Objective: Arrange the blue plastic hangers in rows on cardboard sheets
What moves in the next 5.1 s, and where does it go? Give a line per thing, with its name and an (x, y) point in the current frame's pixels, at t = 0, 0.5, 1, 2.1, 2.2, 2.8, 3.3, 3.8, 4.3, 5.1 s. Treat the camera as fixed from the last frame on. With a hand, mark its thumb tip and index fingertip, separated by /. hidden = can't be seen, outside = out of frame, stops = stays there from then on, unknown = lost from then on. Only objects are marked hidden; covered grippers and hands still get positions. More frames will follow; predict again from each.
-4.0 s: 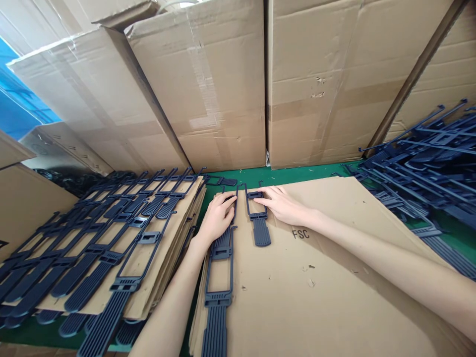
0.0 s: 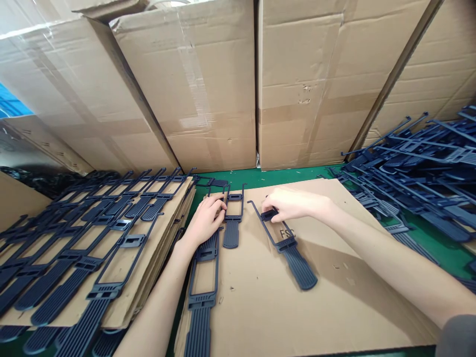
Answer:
long blue plastic hanger: (285, 242) (275, 260) hidden (233, 285) (233, 285) (232, 292) (232, 293) (231, 294) (235, 292) (235, 291)
left hand: (222, 211)/(226, 212) (220, 209)/(225, 203) (221, 210)/(228, 204) (220, 212)/(228, 207) (220, 212)/(228, 207) (220, 212)/(228, 208) (221, 213)/(229, 209) (217, 211)/(228, 206) (227, 216)/(236, 210) (232, 219)/(242, 218)
right hand: (276, 218)/(272, 219) (258, 243)/(247, 243) unknown

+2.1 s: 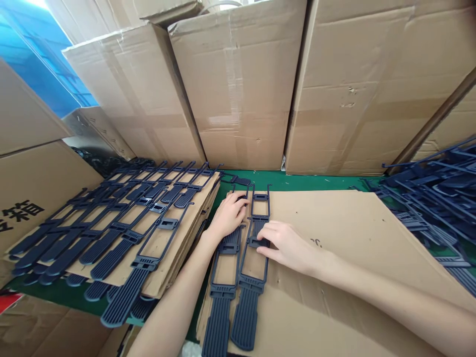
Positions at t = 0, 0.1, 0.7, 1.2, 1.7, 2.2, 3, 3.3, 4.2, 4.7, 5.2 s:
long blue plastic hanger: (252, 279) (252, 278) (251, 284) (252, 285) (252, 285) (253, 284) (253, 284) (253, 286) stops
left hand: (243, 207)/(251, 204) (243, 207)/(251, 204) (243, 207)/(251, 204) (244, 208)/(252, 205) (241, 206)/(251, 202) (250, 212)/(259, 207) (255, 215)/(264, 216) (254, 215)/(263, 216) (251, 215)/(263, 216) (244, 211)/(259, 212) (239, 206)/(248, 202)
right hand: (259, 247)/(260, 243) (259, 248)/(260, 245) (258, 251)/(258, 248) (256, 251)/(249, 246) (263, 233)/(258, 235) (274, 226)/(263, 233) (273, 225)/(266, 229) (274, 228)/(267, 231) (273, 229)/(268, 232) (271, 226)/(265, 230) (260, 252)/(251, 247)

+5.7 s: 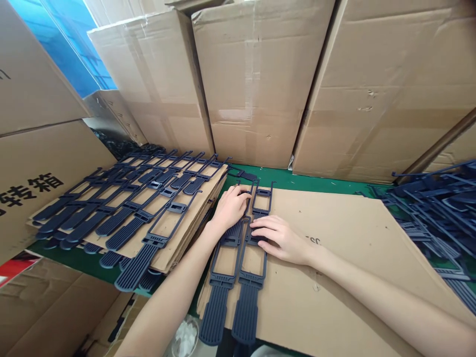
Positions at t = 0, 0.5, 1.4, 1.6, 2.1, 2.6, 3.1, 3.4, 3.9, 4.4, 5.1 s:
right hand: (261, 243)/(253, 239) (260, 245)/(253, 239) (230, 275)/(227, 258) (229, 273)/(225, 255) (228, 273)/(225, 257) (257, 216)/(256, 205) (260, 218)/(258, 211) (261, 216)/(259, 212) (259, 221)/(258, 214) (254, 235)/(254, 221) (255, 239)/(253, 227)

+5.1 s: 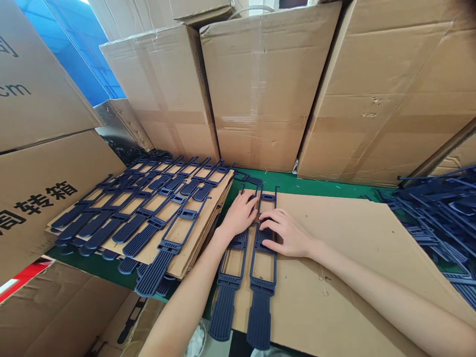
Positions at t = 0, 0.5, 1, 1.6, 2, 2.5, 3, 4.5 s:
right hand: (264, 243)/(262, 232) (264, 240)/(261, 233) (265, 235)/(260, 228) (269, 222)/(269, 222) (270, 221)/(268, 222) (270, 223)/(267, 223) stops

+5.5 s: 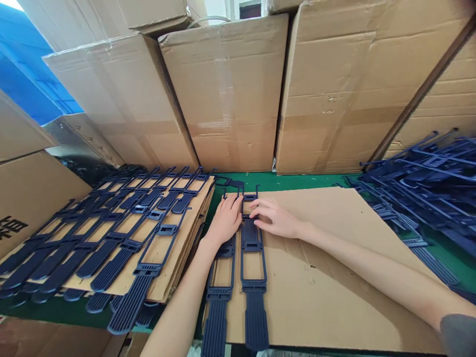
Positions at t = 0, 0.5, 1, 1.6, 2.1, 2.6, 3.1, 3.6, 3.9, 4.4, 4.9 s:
short blue plastic hanger: hidden hidden hidden (423, 190) (337, 242) (331, 240) (325, 234) (316, 238) (319, 239) (320, 230) (280, 223)
left hand: (238, 213)/(243, 198) (254, 219)/(254, 201) (256, 224)/(256, 204) (256, 225)/(256, 206) (258, 226)/(255, 207) stops
right hand: (255, 221)/(252, 221) (378, 191)/(385, 190) (381, 202)/(385, 202) (419, 143)/(427, 137) (321, 204)/(318, 200) (325, 228)/(313, 226) (310, 212)/(299, 218) (314, 243)/(315, 241) (313, 240)/(319, 246) (333, 237)/(323, 234) (289, 244)/(282, 226)

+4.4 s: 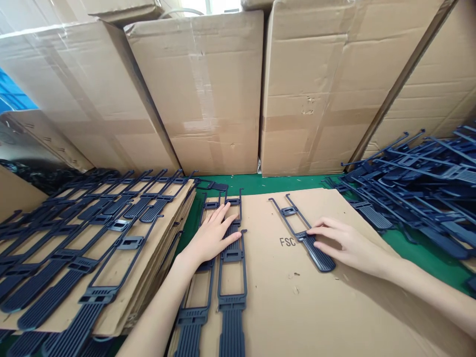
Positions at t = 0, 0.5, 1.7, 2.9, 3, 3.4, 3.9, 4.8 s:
short blue plastic hanger: (303, 235) (262, 230) (257, 222) stops
long blue plastic hanger: hidden hidden hidden (315, 264) (312, 265) (302, 272) (287, 333) (271, 302)
right hand: (317, 243)/(307, 239) (271, 253)/(265, 233) (379, 207)/(382, 203) (303, 242)/(301, 240) (303, 242)/(300, 244) (289, 240)/(277, 230) (275, 283)/(272, 278) (265, 264)/(260, 253)

